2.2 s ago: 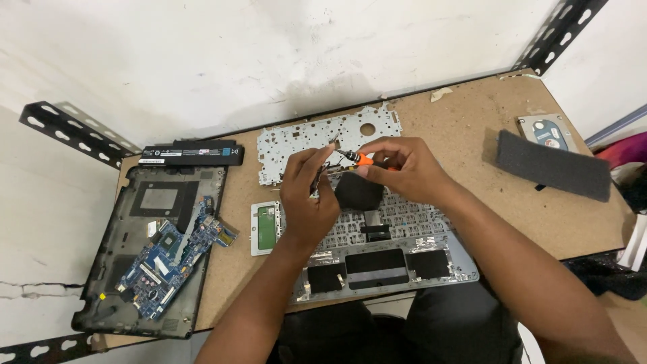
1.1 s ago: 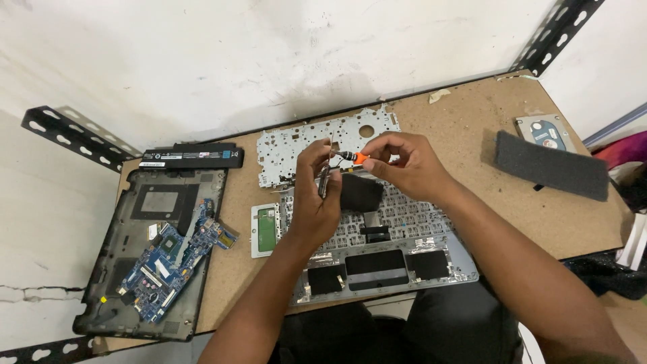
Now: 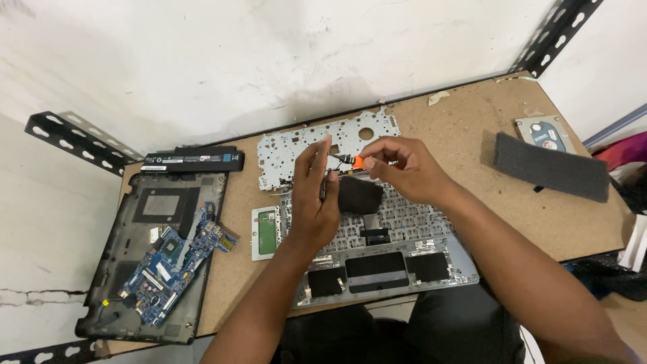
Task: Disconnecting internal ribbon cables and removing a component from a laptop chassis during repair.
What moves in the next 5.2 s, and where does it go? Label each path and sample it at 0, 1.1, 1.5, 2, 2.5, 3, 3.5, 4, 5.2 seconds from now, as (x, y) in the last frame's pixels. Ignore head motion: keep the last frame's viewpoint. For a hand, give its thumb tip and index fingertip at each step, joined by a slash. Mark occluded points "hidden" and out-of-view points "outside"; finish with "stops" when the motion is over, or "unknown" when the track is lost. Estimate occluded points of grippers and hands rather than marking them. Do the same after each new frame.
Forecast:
left hand: (332, 173)/(328, 136) (332, 172)/(330, 137) (332, 174)/(322, 139) (332, 174)/(327, 154) (331, 173)/(327, 154) (328, 174)/(329, 155) stops
right hand: (365, 161)/(358, 155) (368, 156)/(360, 151) (368, 160)/(365, 151) (367, 158)/(366, 148) (364, 163)/(366, 150) (364, 174)/(361, 170) (370, 157)/(361, 170) (365, 164)/(361, 168) (361, 171)/(363, 164)

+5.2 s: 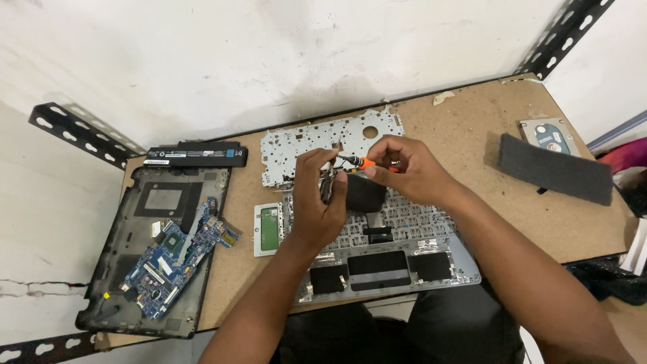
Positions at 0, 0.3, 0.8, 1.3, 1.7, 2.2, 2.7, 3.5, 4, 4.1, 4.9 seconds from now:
orange and black screwdriver: (377, 166) (383, 159) (383, 156) (385, 158) (385, 159) (387, 159) (387, 154) (417, 113) (409, 135) (404, 138) (390, 142)
copper heatsink with fan: (329, 174) (326, 166) (322, 160) (323, 162) (323, 161) (324, 161) (328, 164) (347, 179) (349, 183) (349, 183) (343, 164)
left hand: (340, 172)/(339, 150) (334, 170)/(329, 149) (319, 163)/(313, 144) (319, 163)/(313, 147) (325, 163)/(318, 145) (326, 164)/(318, 146) (328, 165)/(320, 146) (334, 165)/(347, 151) (334, 167)/(351, 156) (333, 167)/(352, 156) (344, 168)/(349, 162)
right hand: (366, 169)/(367, 162) (369, 165)/(373, 153) (376, 165)/(376, 149) (383, 163)/(379, 150) (383, 166)/(379, 152) (383, 166)/(379, 154) (385, 160)/(381, 148) (416, 113)/(435, 96) (410, 119)/(398, 113) (403, 125)/(393, 117) (371, 154)/(377, 154)

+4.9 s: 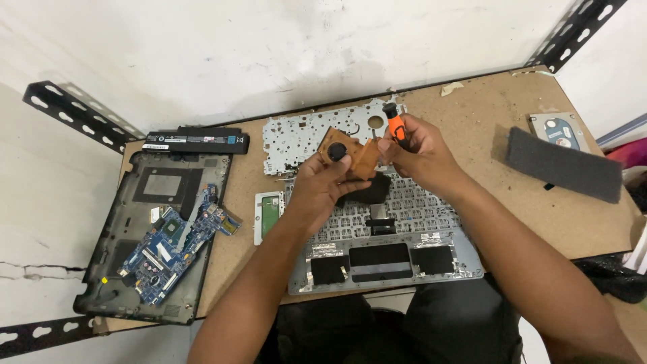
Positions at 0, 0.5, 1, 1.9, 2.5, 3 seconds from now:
orange and black screwdriver: (398, 131) (396, 137) (392, 142) (394, 143) (406, 143) (395, 151)
copper heatsink with fan: (349, 154) (348, 154) (338, 147) (336, 151) (332, 144) (330, 141)
left hand: (350, 157)/(355, 151) (354, 163)/(351, 153) (348, 161)/(335, 135) (336, 150)/(335, 124) (323, 140)/(326, 121) (331, 149)/(334, 132)
right hand: (377, 144)/(384, 144) (377, 153)/(386, 145) (377, 158)/(381, 151) (380, 142)/(379, 141) (394, 136)/(379, 146) (378, 148)/(371, 145)

